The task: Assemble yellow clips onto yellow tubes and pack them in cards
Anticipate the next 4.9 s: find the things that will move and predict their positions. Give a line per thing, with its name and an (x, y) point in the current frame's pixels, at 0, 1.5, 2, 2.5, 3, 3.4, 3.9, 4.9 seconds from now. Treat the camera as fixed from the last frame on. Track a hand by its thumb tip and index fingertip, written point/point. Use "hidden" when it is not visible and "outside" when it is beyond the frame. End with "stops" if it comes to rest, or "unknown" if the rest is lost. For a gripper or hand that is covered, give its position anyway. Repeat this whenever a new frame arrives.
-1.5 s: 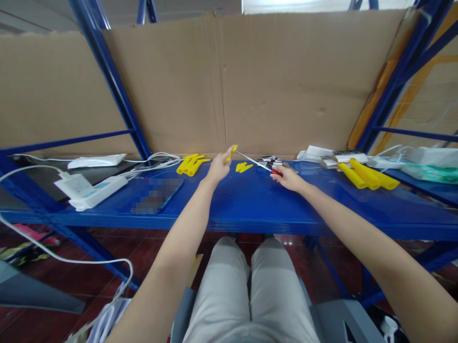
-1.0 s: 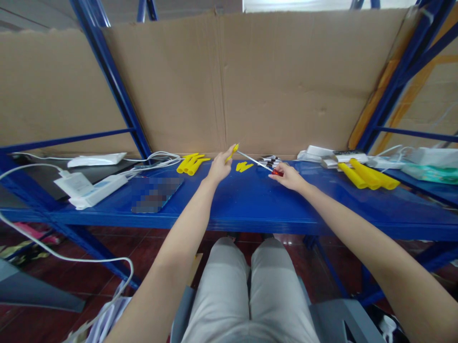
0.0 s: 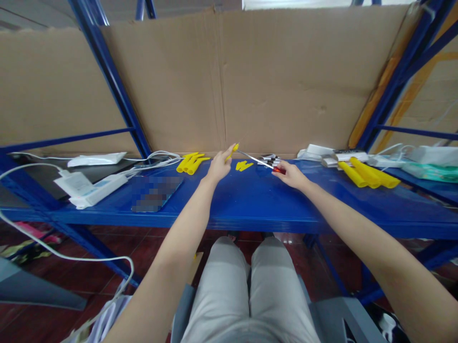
yellow T-shaped tube handle: (230, 154) hidden (229, 177) stops
red-handled screwdriver: (270, 167) (282, 174) (287, 173) (287, 174) (296, 176) stops
right hand: (272, 172)/(277, 172) (286, 177)/(287, 177) (292, 178)/(291, 179) (290, 177)/(289, 175) (283, 166)/(283, 164) (279, 160)/(277, 155) (270, 159)/(267, 159) (274, 148)/(278, 139)

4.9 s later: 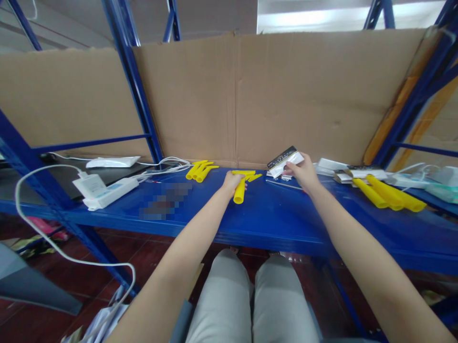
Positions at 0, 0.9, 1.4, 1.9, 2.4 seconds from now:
black and white packaging card: (284, 162) (259, 186) (257, 191) stops
right hand: (286, 160)/(290, 151) (263, 179)/(269, 175) (263, 184)/(266, 179) stops

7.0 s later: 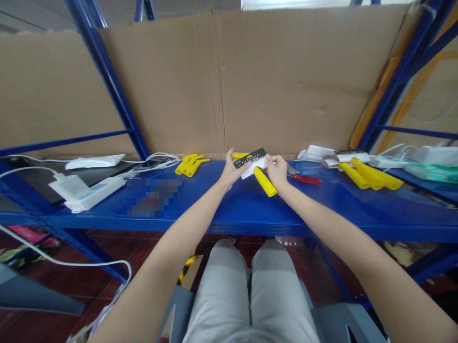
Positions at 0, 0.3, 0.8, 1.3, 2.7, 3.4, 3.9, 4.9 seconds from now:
yellow T-shaped tube handle: (263, 179) (264, 182) (258, 180) (250, 175) (258, 174) (253, 175) (253, 178) (259, 181)
black and white packaging card: (251, 164) (252, 165) (246, 166) (240, 164) (246, 158) (241, 162) (241, 164) (245, 167)
left hand: (251, 163)/(233, 146) (253, 164)/(241, 150) (241, 164)/(232, 154) (231, 162)/(219, 154) (242, 162)/(245, 160) (234, 164)/(232, 160) (234, 168)/(232, 161) (238, 170)/(238, 163)
right hand: (266, 154)/(268, 162) (266, 154)/(269, 162) (256, 159)/(259, 161) (243, 175)/(245, 172) (252, 174)/(251, 160) (252, 180)/(247, 166) (251, 182)/(247, 170) (251, 183)/(247, 166)

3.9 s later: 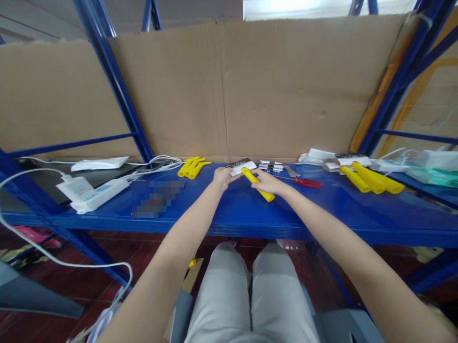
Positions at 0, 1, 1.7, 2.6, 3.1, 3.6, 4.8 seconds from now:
yellow T-shaped tube handle: (254, 181) (260, 183) (282, 164) (364, 161) hidden hidden (360, 170)
black and white packaging card: (242, 167) (246, 170) (263, 149) (348, 157) hidden hidden (341, 159)
left hand: (235, 171)/(234, 164) (239, 173)/(239, 166) (235, 160)/(236, 160) (239, 167)/(239, 163) (242, 168)/(242, 164) (243, 168)/(242, 164) (236, 168)/(237, 164)
right hand: (252, 185)/(248, 173) (252, 185)/(248, 169) (272, 167)/(267, 150) (356, 160)/(351, 158) unknown

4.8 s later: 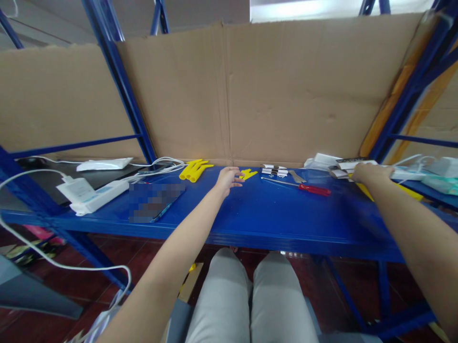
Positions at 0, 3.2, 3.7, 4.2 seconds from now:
yellow T-shaped tube handle: (192, 171) (194, 161) (210, 167) (229, 174)
left hand: (239, 172)/(240, 168) (195, 164)/(188, 162) unknown
right hand: (353, 171)/(358, 168) (306, 177)/(300, 178) (306, 178)/(301, 179) (297, 183)/(294, 185)

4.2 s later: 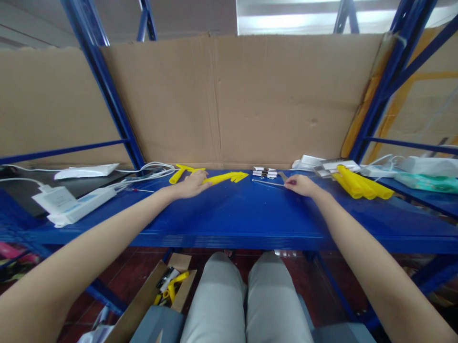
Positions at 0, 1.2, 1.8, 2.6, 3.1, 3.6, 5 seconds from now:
yellow T-shaped tube handle: (220, 178) (233, 193) (233, 192) (231, 193) (230, 192) (230, 192) (238, 188)
left hand: (212, 182)/(208, 180) (224, 200)/(220, 197) (226, 192)/(222, 186) (251, 189)/(250, 184) (243, 182)/(239, 178) unknown
right hand: (286, 185)/(284, 187) (300, 191)/(292, 191) (296, 190)/(292, 190) stops

